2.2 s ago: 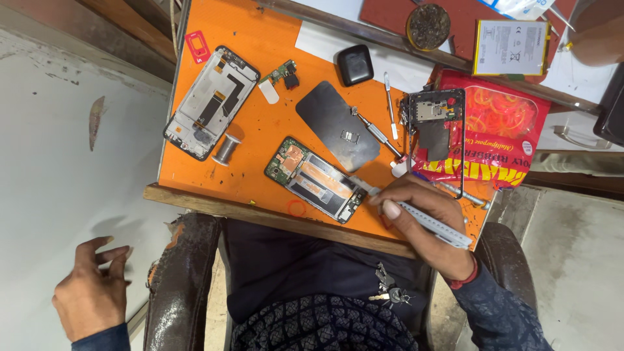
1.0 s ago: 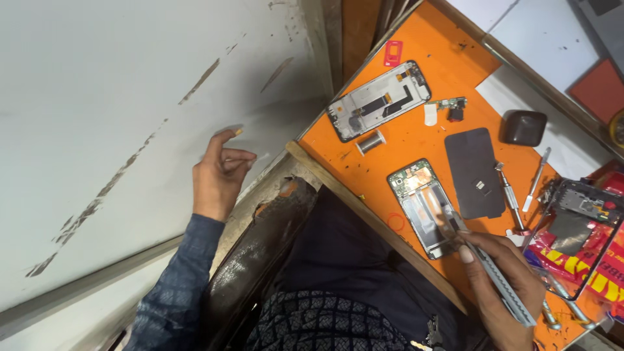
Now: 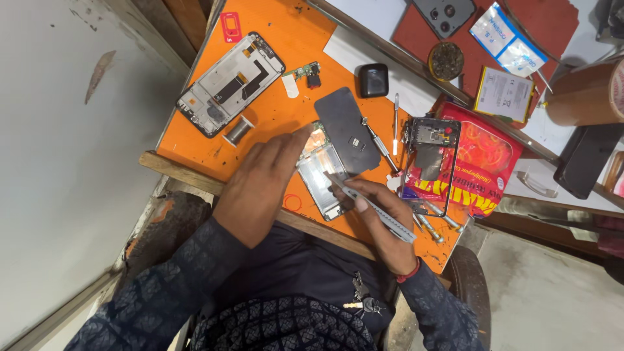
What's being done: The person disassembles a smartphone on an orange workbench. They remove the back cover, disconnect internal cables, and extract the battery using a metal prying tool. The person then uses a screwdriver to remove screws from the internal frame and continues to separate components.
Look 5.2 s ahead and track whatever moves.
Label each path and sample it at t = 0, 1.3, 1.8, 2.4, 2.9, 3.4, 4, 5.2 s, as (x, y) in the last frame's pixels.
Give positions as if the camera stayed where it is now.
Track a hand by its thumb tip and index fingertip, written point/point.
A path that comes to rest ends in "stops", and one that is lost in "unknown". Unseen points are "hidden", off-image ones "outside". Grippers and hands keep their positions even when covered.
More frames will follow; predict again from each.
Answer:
gray utility knife: (375, 212) (344, 211) (346, 210) (351, 218) (354, 223) (356, 228) (359, 233) (335, 212)
left hand: (281, 176)/(304, 123) (309, 160)/(304, 118) (309, 157)/(305, 115) (309, 156)/(304, 114) (305, 155)/(302, 112) (304, 154)/(301, 111) (304, 153)/(301, 111) (303, 161)/(304, 118)
right hand: (359, 201)/(350, 186) (334, 199)/(328, 174) (338, 198)/(328, 173) (340, 207)/(333, 182) (344, 214)/(337, 190) (348, 218)/(340, 196) (350, 223)/(343, 200) (325, 200)/(320, 176)

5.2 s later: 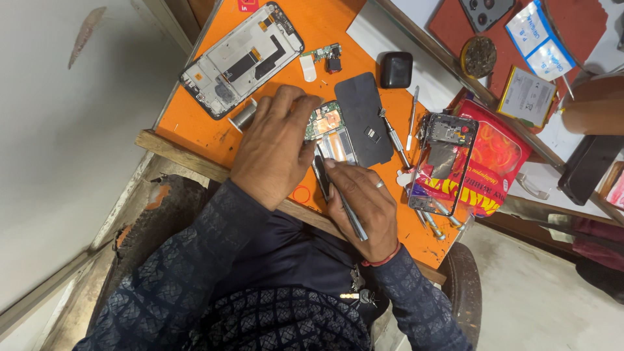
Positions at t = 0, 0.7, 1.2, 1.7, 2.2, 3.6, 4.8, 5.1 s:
gray utility knife: (343, 202) (347, 197) (345, 200) (347, 208) (348, 212) (344, 211) (349, 225) (351, 231)
left hand: (312, 147)/(317, 100) (310, 147)/(314, 100) (309, 146)/(313, 98) (309, 145)/(311, 97) (308, 142)/(323, 103) (300, 151)/(340, 111) (297, 146)/(337, 110) (299, 145)/(338, 109)
right hand: (333, 189)/(330, 164) (335, 188)/(332, 161) (335, 189)/(331, 162) (337, 195)/(333, 170) (339, 198)/(334, 172) (335, 197)/(331, 171) (340, 210)/(336, 187) (343, 216)/(338, 193)

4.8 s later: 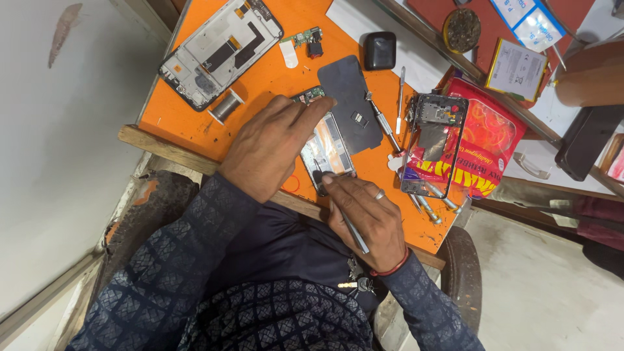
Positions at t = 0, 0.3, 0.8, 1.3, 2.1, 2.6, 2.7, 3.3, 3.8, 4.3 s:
gray utility knife: (344, 215) (347, 221) (364, 212) (366, 206) (373, 208) (359, 177) (353, 176) (360, 179) (369, 175) (366, 174)
left hand: (288, 138)/(326, 99) (289, 136)/(326, 97) (304, 134)/(329, 94) (300, 149)/(324, 112) (332, 164)/(330, 84) (326, 161)/(330, 83) (329, 160)/(330, 79) (322, 154)/(325, 74) (315, 159)/(335, 77) (319, 165)/(343, 100)
right hand: (335, 201)/(329, 177) (338, 206)/(332, 183) (354, 198)/(351, 174) (358, 189)/(352, 165) (363, 193)/(358, 174) (334, 175)/(350, 160) (326, 172)/(345, 158) (339, 163)/(354, 161) (348, 154)/(362, 152) (345, 156)/(356, 154)

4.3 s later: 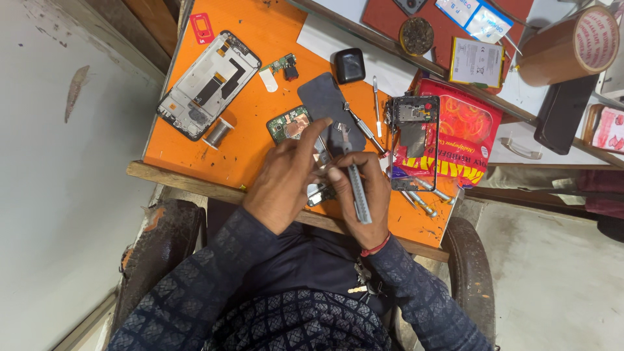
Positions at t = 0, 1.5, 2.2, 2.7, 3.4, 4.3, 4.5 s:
gray utility knife: (355, 180) (383, 177) hidden hidden hidden hidden hidden
left hand: (312, 180)/(323, 119) (84, 151)/(85, 100) (273, 147)/(279, 117) (266, 166)/(280, 123) (265, 162)/(276, 122) (280, 159)/(284, 111) (285, 161)/(285, 112)
right hand: (333, 168)/(343, 165) (394, 196)/(398, 176) (300, 153)/(298, 142) (305, 155)/(299, 143) (304, 149)/(302, 138) (305, 149)/(298, 143) (305, 152)/(300, 145)

